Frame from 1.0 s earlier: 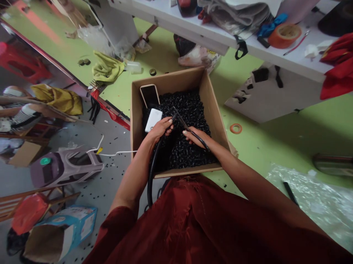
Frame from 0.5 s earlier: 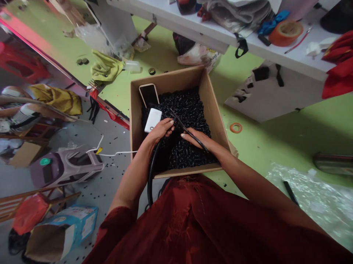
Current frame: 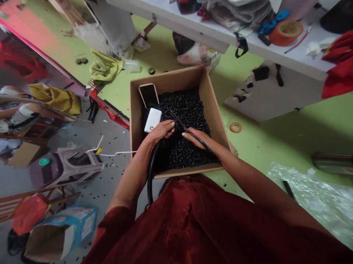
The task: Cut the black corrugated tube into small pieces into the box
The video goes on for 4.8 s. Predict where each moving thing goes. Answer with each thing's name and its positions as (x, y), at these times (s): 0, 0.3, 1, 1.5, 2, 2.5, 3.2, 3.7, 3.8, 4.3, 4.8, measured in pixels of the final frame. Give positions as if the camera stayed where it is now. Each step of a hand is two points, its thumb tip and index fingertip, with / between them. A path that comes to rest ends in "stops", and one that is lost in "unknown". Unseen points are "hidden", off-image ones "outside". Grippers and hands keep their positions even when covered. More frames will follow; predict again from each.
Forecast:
left hand: (177, 123)/(175, 127) (177, 124)/(176, 128) (171, 124)/(172, 123) (168, 118)/(168, 121) (173, 120)/(174, 120) (175, 122)/(176, 124) (175, 124)/(174, 128) (174, 126)/(173, 130) (174, 126)/(173, 130) (174, 127)/(173, 131) (173, 127)/(172, 128)

